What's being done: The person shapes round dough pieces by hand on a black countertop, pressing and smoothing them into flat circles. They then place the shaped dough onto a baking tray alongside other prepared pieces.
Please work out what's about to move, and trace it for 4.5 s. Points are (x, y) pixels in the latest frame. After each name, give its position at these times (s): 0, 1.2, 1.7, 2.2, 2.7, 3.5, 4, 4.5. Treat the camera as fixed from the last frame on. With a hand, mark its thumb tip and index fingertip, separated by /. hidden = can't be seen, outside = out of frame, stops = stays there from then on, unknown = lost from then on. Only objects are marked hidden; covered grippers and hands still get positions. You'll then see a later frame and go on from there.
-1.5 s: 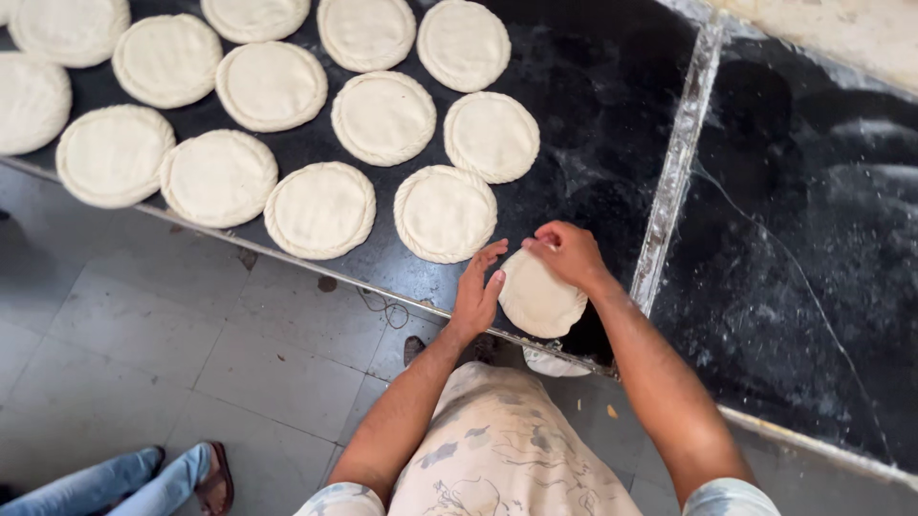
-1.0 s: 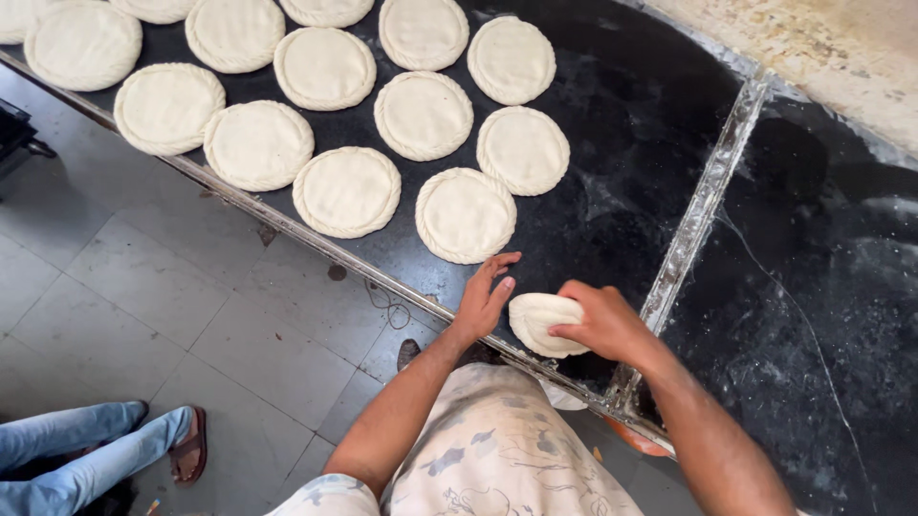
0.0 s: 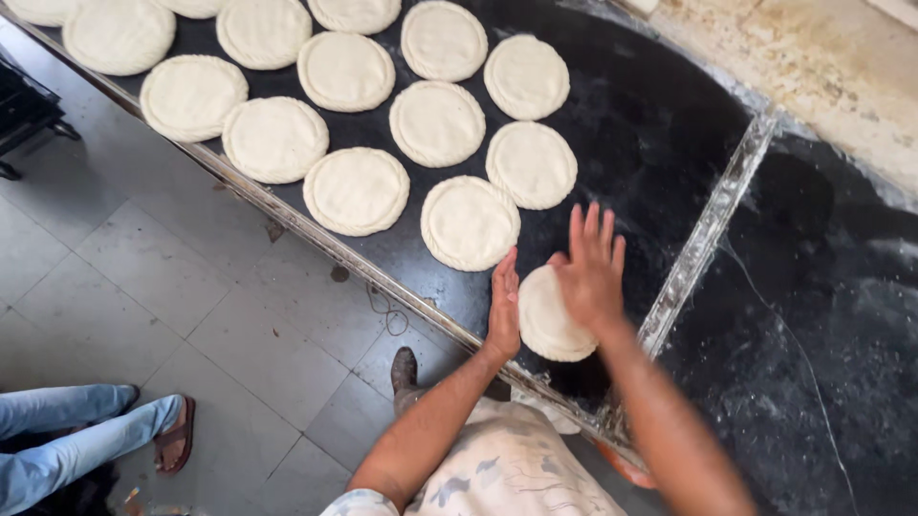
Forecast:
round crimped dough piece: (556, 312) (563, 310) (564, 312) (557, 313) (563, 317) (531, 333) (587, 259) (587, 259)
left hand: (510, 287)/(509, 251) (511, 282)/(521, 254) (524, 292)/(530, 262) (509, 287)/(518, 266) (488, 294)/(495, 282) (499, 311)/(513, 297) (451, 268)/(463, 263) (448, 296)/(455, 286)
right hand: (554, 262)/(581, 215) (516, 347)/(544, 282) (523, 361)/(544, 309) (573, 296)/(603, 278) (561, 320)/(580, 303) (542, 331)/(544, 309) (660, 246)/(685, 240) (595, 230)/(620, 207)

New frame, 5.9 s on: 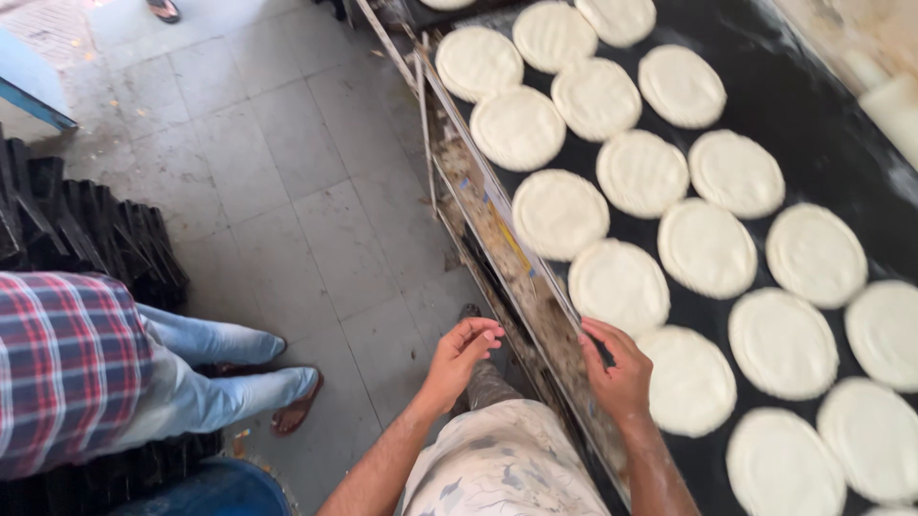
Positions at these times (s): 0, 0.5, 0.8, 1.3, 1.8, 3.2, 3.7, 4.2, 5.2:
left hand: (486, 337)/(495, 329) (442, 200)/(451, 199) (401, 127)/(410, 128) (394, 22)/(405, 28) outside outside outside outside outside
right hand: (583, 338)/(586, 323) (501, 167)/(502, 156) (452, 110)/(455, 100) (440, 24)/(446, 15) outside outside outside unknown

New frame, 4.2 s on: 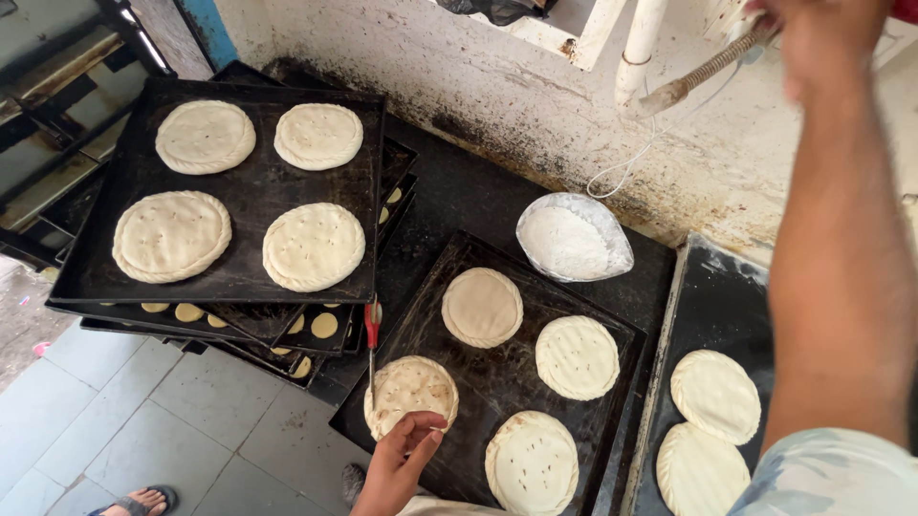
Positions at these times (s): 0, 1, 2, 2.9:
small metal scissors: (627, 176) (463, 493) outside outside
left hand: (435, 435)/(440, 424) (443, 486)/(449, 488) (453, 457)/(431, 447) (423, 427)/(415, 426)

